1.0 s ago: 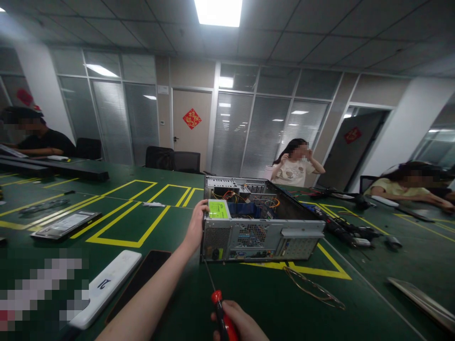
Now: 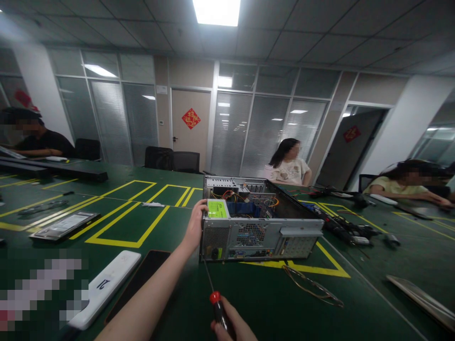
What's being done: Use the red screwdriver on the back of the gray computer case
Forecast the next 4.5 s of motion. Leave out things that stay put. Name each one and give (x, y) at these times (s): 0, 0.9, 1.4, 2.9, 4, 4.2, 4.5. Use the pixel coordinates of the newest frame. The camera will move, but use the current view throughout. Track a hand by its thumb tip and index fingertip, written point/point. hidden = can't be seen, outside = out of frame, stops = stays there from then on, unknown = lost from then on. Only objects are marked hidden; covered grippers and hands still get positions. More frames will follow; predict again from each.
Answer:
right hand: (212, 323)/(213, 293) (218, 294)/(211, 323) (223, 292)/(215, 307) (215, 328)/(202, 321) (219, 307)/(207, 314) outside/(203, 308) (219, 316)/(211, 322)

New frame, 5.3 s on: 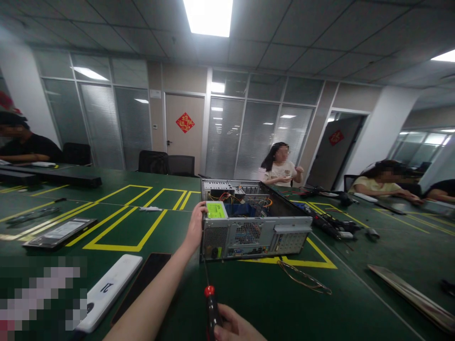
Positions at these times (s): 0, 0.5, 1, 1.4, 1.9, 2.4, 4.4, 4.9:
red and black screwdriver: (210, 298) (218, 297) (218, 298) (216, 299) (218, 298) (219, 296) (222, 287) (220, 291)
right hand: (214, 328)/(205, 310) (215, 308)/(216, 318) (219, 297)/(211, 319) (220, 300)/(210, 319) (216, 298)/(214, 318) (218, 295)/(216, 311) (221, 302)/(224, 300) unknown

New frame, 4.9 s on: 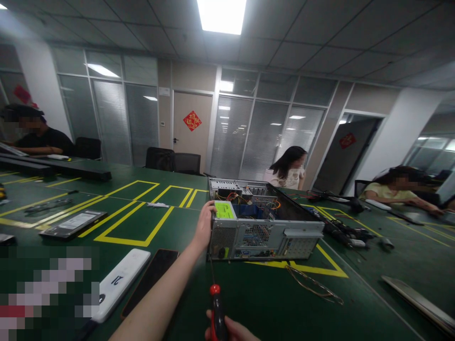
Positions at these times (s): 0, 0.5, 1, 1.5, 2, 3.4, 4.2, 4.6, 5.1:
red and black screwdriver: (227, 293) (225, 297) (224, 298) (224, 300) (223, 299) (227, 298) (247, 282) (251, 282) (251, 281)

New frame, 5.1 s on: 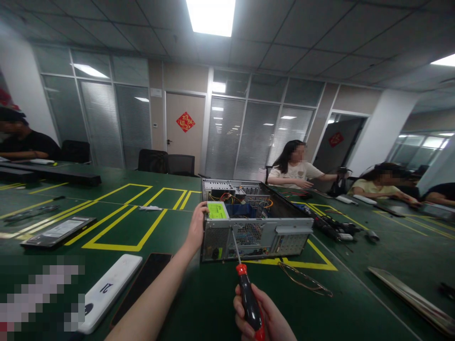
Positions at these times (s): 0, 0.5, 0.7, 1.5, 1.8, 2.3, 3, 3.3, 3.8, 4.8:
right hand: (250, 282)/(235, 291) (252, 283)/(236, 291) (252, 283)/(236, 292) (257, 303)/(232, 281) (260, 298)/(235, 282) (268, 283)/(242, 283) (260, 290)/(234, 278) (264, 284)/(245, 292) (258, 303)/(230, 283) (258, 320)/(231, 289)

